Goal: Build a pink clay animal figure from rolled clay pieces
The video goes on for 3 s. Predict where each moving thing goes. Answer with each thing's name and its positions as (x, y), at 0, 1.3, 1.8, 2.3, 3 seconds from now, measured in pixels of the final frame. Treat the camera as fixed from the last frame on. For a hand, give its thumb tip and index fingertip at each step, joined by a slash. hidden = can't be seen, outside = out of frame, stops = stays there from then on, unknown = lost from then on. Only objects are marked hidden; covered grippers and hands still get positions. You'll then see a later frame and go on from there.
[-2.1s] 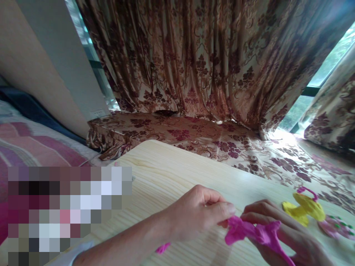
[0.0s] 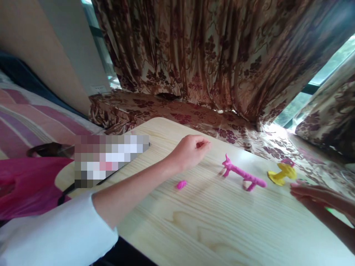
pink clay animal figure: (243, 174) (243, 174) (244, 177) (233, 168) (249, 247)
small pink clay lump: (181, 185) outside (192, 227) (177, 206) (173, 215)

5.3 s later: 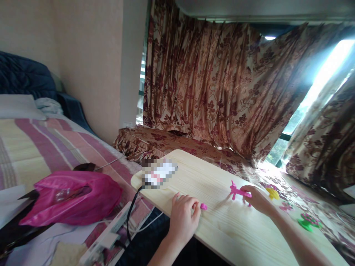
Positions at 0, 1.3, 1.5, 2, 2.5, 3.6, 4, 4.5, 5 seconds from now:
small pink clay lump: (204, 207) (206, 204) (217, 210) (238, 230) (238, 232) (237, 229) (239, 229) (238, 230) (240, 232)
left hand: (198, 204)/(201, 208) (210, 206)/(209, 202) (225, 212)/(223, 212) (245, 228)/(243, 235) (244, 227)/(243, 232) (242, 224)/(241, 234) (244, 229)/(245, 229) (244, 231)/(245, 235) (245, 229)/(244, 242)
right hand: (247, 197)/(240, 193) (267, 232)/(258, 221) (247, 234)/(242, 216) (244, 233)/(241, 239) (244, 233)/(239, 237) (249, 233)/(243, 239) (249, 232)/(242, 234) (248, 235)/(241, 233) (246, 236)/(240, 233)

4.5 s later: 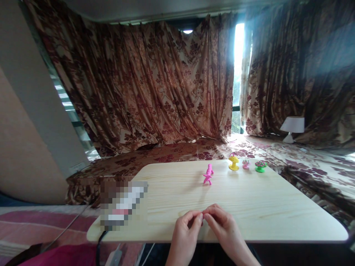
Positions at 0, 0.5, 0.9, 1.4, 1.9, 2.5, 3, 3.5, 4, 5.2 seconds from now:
small pink clay lump: (203, 215) (205, 215) (205, 214) (204, 213) (202, 213) (205, 214) (205, 214) (185, 205) stops
left hand: (203, 214)/(207, 215) (202, 212)/(206, 223) (201, 213)/(205, 214) (203, 216)/(207, 211) (203, 214)/(204, 208) (203, 213)/(205, 215) (202, 214)/(204, 214) (186, 204)/(186, 204) (190, 207)/(193, 205) (204, 210)/(206, 205)
right hand: (206, 215)/(202, 217) (205, 218)/(201, 218) (206, 217)/(202, 215) (208, 213)/(205, 212) (204, 219)/(200, 215) (206, 216)/(205, 222) (204, 219)/(201, 217) (212, 206)/(209, 207) (208, 210)/(206, 215) (207, 204)/(205, 206)

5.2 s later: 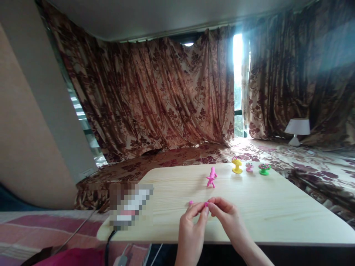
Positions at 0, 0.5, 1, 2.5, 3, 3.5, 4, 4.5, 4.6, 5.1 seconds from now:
thin pink clay strip: (207, 205) (215, 215) hidden (210, 218) (206, 215) (209, 220) (202, 216) (208, 221) (208, 220) (210, 212)
left hand: (206, 209)/(208, 205) (215, 215)/(220, 210) (189, 206)/(214, 199) (194, 210)/(212, 209) (192, 209)/(209, 205) (185, 209)/(209, 203) (186, 209)/(211, 204) (187, 208)/(211, 202) (189, 207)/(212, 203) (198, 209)/(213, 210)
right hand: (209, 203)/(207, 205) (214, 196)/(205, 191) (203, 215)/(197, 193) (208, 192)/(200, 192) (212, 230)/(202, 210) (206, 243)/(198, 211) (206, 241)/(199, 210) (204, 249)/(196, 215) (206, 238)/(197, 211) (212, 215)/(203, 212)

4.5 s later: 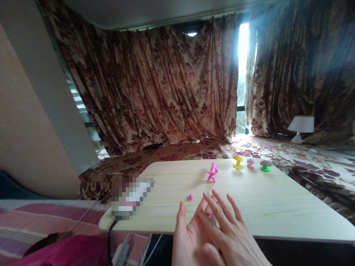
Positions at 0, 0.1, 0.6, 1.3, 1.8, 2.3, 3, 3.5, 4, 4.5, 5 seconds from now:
thin pink clay strip: (209, 214) (209, 213) (211, 205) (212, 212) (211, 207) (206, 201) (203, 197) (201, 193) (199, 196) (200, 197) (201, 192)
left hand: (188, 200)/(213, 195) (190, 200)/(213, 196) (199, 202)/(214, 203) (213, 213)/(209, 208) (208, 212)/(211, 204) (201, 204)/(208, 201) (190, 205)/(205, 195) stops
right hand: (205, 241)/(197, 208) (207, 230)/(198, 204) (213, 208)/(204, 205) (220, 215)/(217, 215) (218, 211)/(212, 208) (218, 210)/(207, 201) (210, 218)/(203, 195) (208, 215)/(201, 194) (209, 219)/(202, 196) (208, 218)/(200, 195) (208, 216)/(202, 193)

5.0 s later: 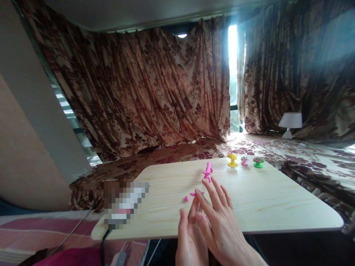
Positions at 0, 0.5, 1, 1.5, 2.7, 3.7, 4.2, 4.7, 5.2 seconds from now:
thin pink clay strip: (195, 194) (192, 197) (195, 206) (202, 213) (209, 225) (218, 213) (218, 212) (212, 215) (200, 210)
left hand: (183, 209)/(196, 198) (184, 207)/(194, 197) (193, 207)/(197, 200) (196, 210)/(198, 204) (207, 217)/(206, 210) (206, 218)/(209, 206) (206, 218)/(205, 202) (203, 213)/(206, 210) (197, 210)/(202, 206)
right hand: (202, 218)/(195, 196) (201, 221)/(194, 196) (205, 221)/(197, 203) (212, 214)/(206, 210) (214, 219)/(204, 212) (217, 215)/(214, 214) (216, 211)/(213, 211) (215, 217)/(206, 208) (211, 226)/(200, 207)

